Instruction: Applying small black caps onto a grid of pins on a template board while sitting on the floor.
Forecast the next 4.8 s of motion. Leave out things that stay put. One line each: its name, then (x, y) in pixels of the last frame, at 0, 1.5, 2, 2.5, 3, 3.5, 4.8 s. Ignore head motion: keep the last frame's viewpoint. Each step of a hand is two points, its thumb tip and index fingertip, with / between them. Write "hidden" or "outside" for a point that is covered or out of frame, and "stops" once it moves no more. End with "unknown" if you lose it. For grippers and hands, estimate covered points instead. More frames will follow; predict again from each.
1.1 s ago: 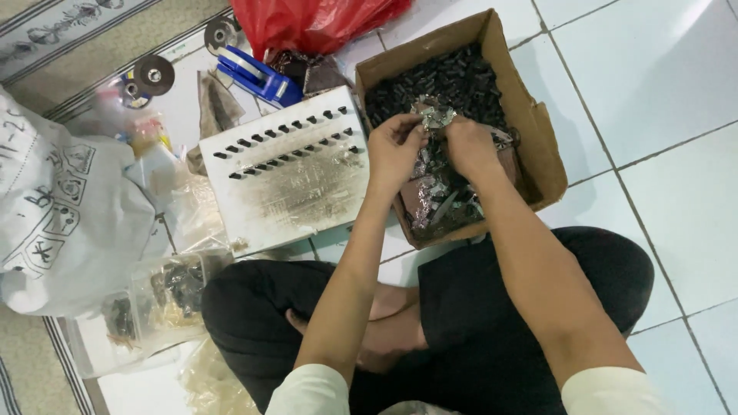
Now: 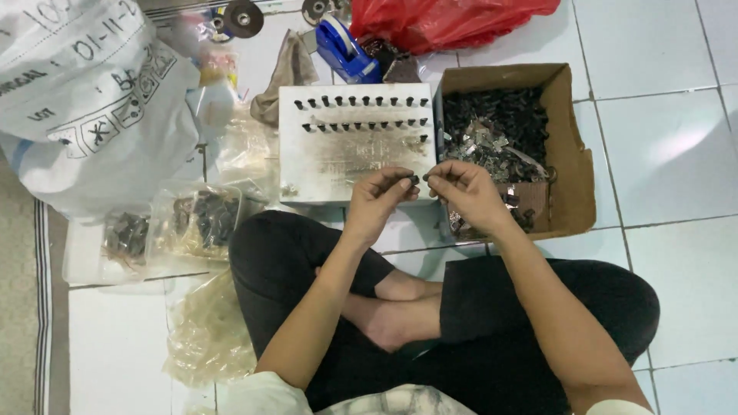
small black cap: (415, 180) (415, 180) (409, 182) (409, 173) (410, 173) (408, 168) (407, 137)
left hand: (410, 181)/(411, 171) (413, 181)/(413, 173) (406, 181)/(408, 175) (405, 173)/(407, 168) (409, 174)/(412, 172) (406, 169)/(409, 164) (408, 181)/(396, 148)
right hand: (428, 178)/(426, 178) (423, 180)/(422, 181) (415, 181)/(415, 184) (411, 172)/(412, 166) (411, 171)/(410, 170) (408, 171)/(407, 164) (410, 142)/(408, 130)

